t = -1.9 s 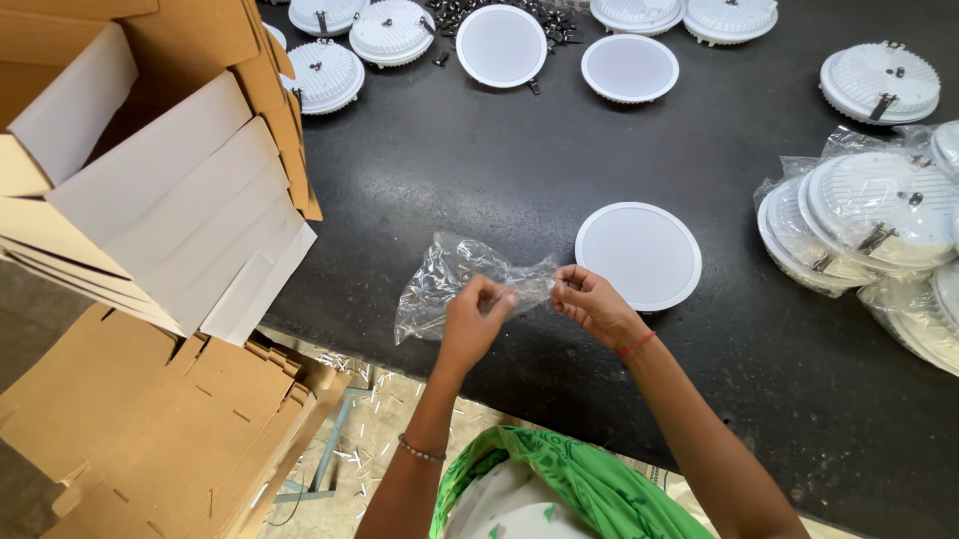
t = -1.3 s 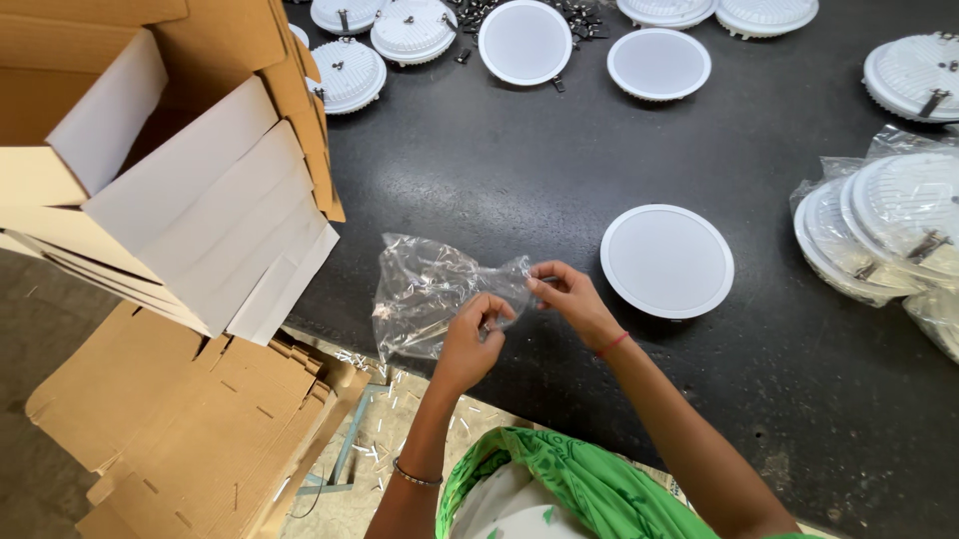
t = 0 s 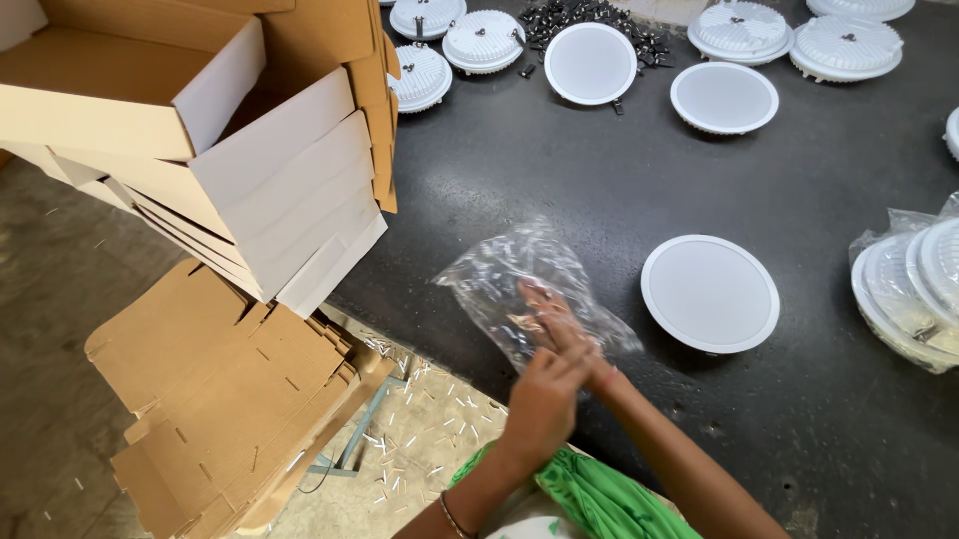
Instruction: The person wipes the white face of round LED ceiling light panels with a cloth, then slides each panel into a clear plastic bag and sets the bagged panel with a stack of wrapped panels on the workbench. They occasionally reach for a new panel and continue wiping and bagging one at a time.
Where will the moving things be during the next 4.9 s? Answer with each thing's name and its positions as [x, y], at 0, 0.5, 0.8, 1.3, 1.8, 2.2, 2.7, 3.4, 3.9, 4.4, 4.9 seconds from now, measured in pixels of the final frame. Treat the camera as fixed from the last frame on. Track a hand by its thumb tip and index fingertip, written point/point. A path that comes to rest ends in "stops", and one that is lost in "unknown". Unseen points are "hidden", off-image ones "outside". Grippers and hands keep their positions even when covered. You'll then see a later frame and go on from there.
clear plastic bag: [532, 296] [564, 341] [558, 325] [551, 342] [529, 322] [526, 328] [534, 326] [616, 333] [641, 352] [677, 331] [660, 404]
round white LED panel: [710, 293] [710, 293] [710, 293] [710, 293] [719, 284] [716, 401] [638, 420] [664, 378] [635, 341] [660, 332] [659, 424]
left hand: [570, 391]/[595, 355] [478, 298]/[467, 296] [464, 290]/[449, 291] [556, 311]/[546, 270] [602, 377]/[602, 333] [609, 338]/[601, 315] [646, 375]/[638, 333] [739, 404]/[739, 362] [635, 462]/[668, 382] [633, 334]/[633, 337] [646, 335]/[636, 336]
right hand: [527, 319]/[525, 281] [520, 305]/[533, 256] [554, 333]/[585, 278] [612, 406]/[620, 383] [706, 326]/[710, 303] [812, 405]/[791, 400] [716, 436]/[696, 424] [736, 427]/[718, 411] [695, 378]/[688, 366] [864, 369]/[834, 352] [696, 380]/[681, 369]

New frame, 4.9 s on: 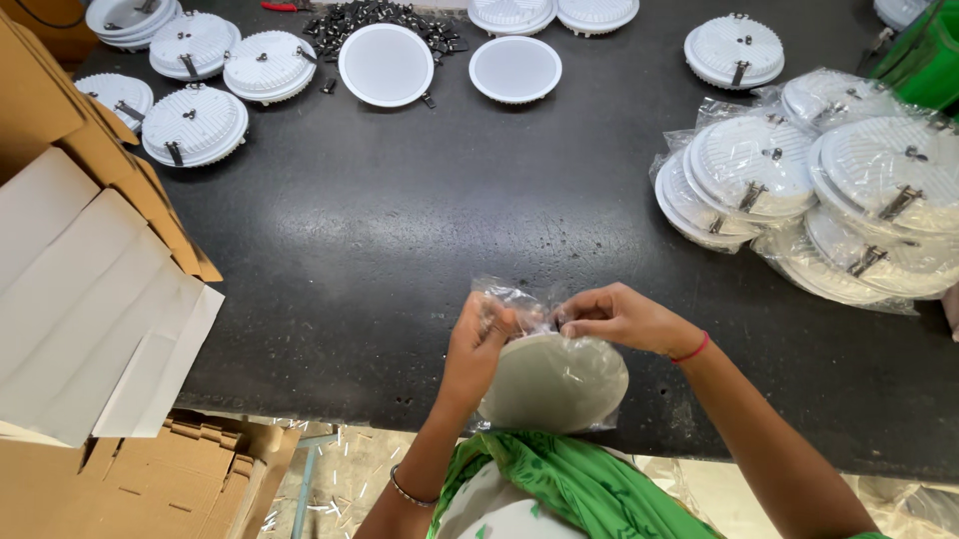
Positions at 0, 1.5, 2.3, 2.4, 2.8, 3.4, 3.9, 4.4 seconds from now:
clear plastic bag: [548, 364] [558, 385] [725, 310] stops
round white LED panel: [551, 383] [555, 392] [733, 311] stops
left hand: [511, 310]/[506, 313] [514, 335]/[554, 321] outside/[438, 506] outside outside outside outside outside
right hand: [567, 331]/[556, 326] [567, 343]/[569, 325] [807, 357]/[812, 356] [809, 362]/[813, 359] [760, 389]/[758, 381] [576, 522]/[577, 506] outside outside

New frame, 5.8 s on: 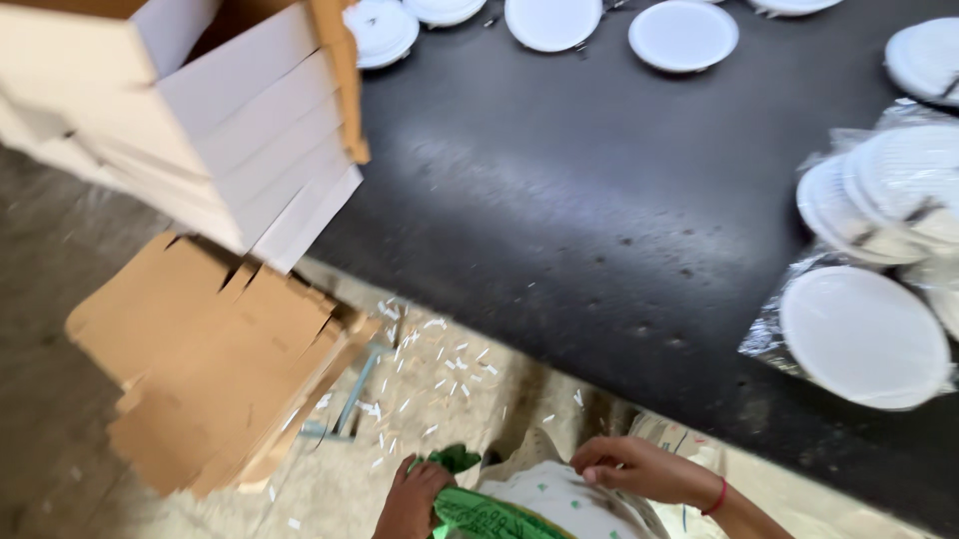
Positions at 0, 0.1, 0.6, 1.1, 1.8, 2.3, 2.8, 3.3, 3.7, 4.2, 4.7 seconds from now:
round white LED panel: [553, 16] [553, 16] [553, 16] [553, 16] [553, 34] [691, 187] [732, 159] stops
round white LED panel: [379, 30] [379, 30] [379, 30] [379, 30] [383, 46] [502, 185] [588, 251] [748, 258] [679, 307] [669, 296] [669, 296]
round white LED panel: hidden hidden hidden hidden [384, 60] [498, 195] [562, 259] [553, 244] [552, 243] [564, 248] [570, 261]
left hand: [449, 508]/[457, 483] [470, 493]/[476, 469] [480, 386]/[492, 370] [384, 58]/[376, 75] [380, 71]/[375, 83] [462, 221]/[458, 224] [535, 272]/[522, 282] [512, 256]/[499, 268] [507, 238]/[498, 248] [509, 252]/[504, 254] [511, 270]/[506, 264]
right hand: [587, 474]/[574, 468] [607, 466]/[594, 459] [589, 296]/[572, 298] [562, 48]/[555, 66] [576, 70]/[577, 75] [710, 242]/[711, 248] [647, 265]/[649, 263] [773, 286]/[796, 266] [679, 371]/[672, 346] [664, 130]/[659, 135] [673, 67]/[671, 69]

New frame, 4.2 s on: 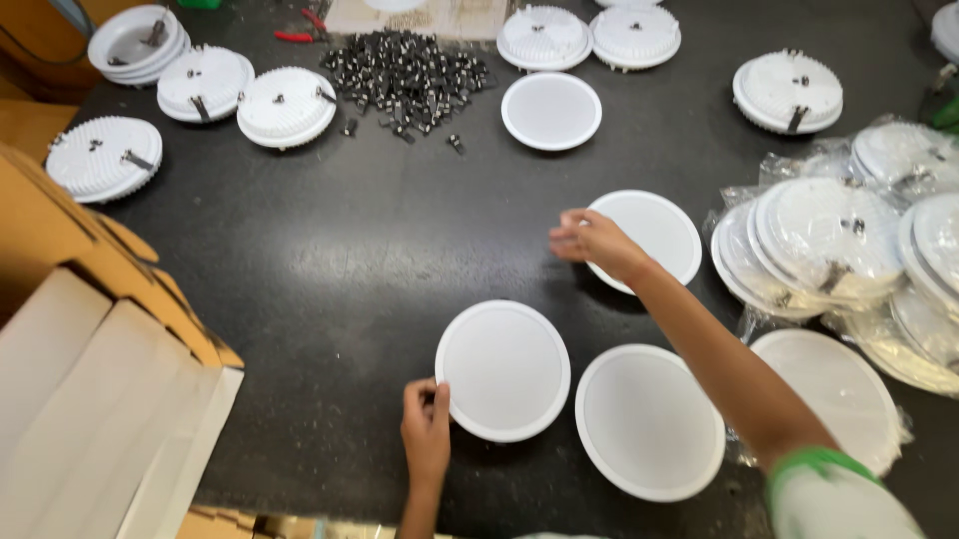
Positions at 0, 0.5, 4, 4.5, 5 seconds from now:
round white LED panel: [551, 111] [548, 118] [506, 232] stops
pale pink cloth: hidden hidden outside outside [898, 437]
right hand: [566, 218]/[560, 217] [550, 139]/[548, 139] outside outside [898, 366]/[851, 359]

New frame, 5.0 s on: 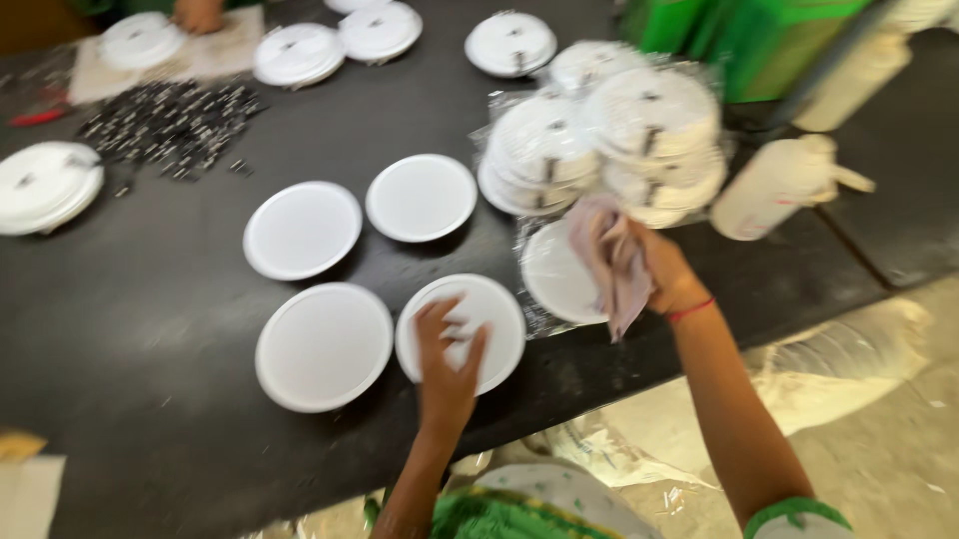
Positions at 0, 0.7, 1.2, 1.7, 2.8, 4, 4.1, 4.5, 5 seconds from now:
pale pink cloth: [610, 260] [477, 373] [521, 401] [507, 429] [360, 430] [354, 304] [355, 288] [317, 405] [356, 302]
left hand: [484, 334]/[457, 303] [447, 350]/[453, 358] [477, 406]/[484, 394] [483, 415]/[478, 410] [355, 420]/[365, 404] [324, 392]/[306, 358] [324, 392]/[307, 358] [298, 397]/[306, 360] [318, 388]/[305, 360]
right hand: [636, 218]/[611, 227] [485, 349]/[465, 342] [534, 392]/[527, 390] [527, 412]/[516, 372] [383, 434]/[341, 429] [359, 311]/[344, 305] [361, 290]/[350, 283] [343, 404]/[302, 395] [371, 311]/[350, 301]

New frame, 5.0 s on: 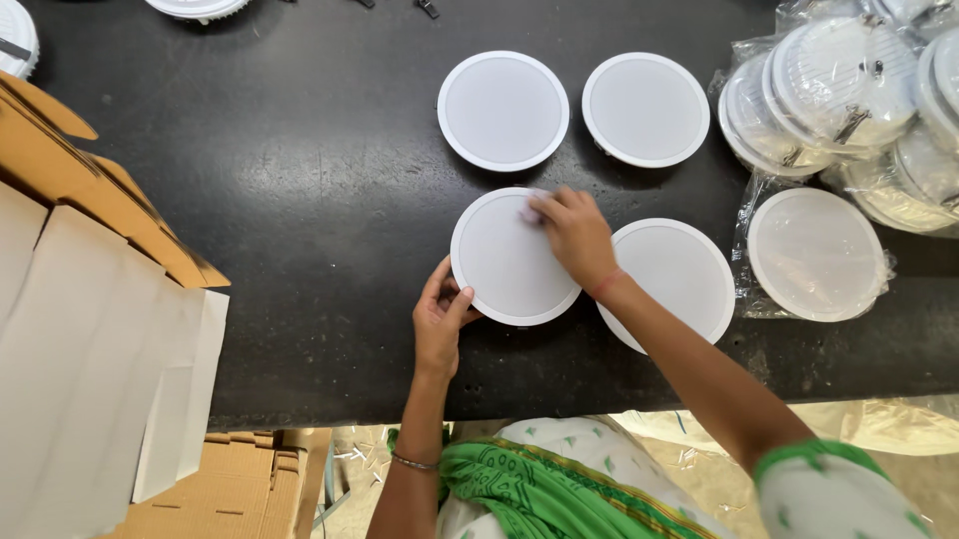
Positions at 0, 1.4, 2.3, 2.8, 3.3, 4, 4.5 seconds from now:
round white LED panel: [517, 256] [487, 252] stops
pale pink cloth: [533, 213] [618, 351] [650, 386] [620, 252] [482, 154] [515, 75] [442, 127]
left hand: [471, 291]/[456, 257] [565, 302]/[579, 285] [598, 319]/[583, 284] [431, 183]/[415, 161] [462, 155]/[444, 120] [467, 161]/[446, 126] [470, 157]/[460, 144]
right hand: [547, 228]/[528, 210] [642, 356]/[618, 338] [680, 395]/[662, 378] [635, 255]/[619, 235] [499, 162]/[480, 145] [519, 86]/[511, 73] [458, 120]/[444, 115]

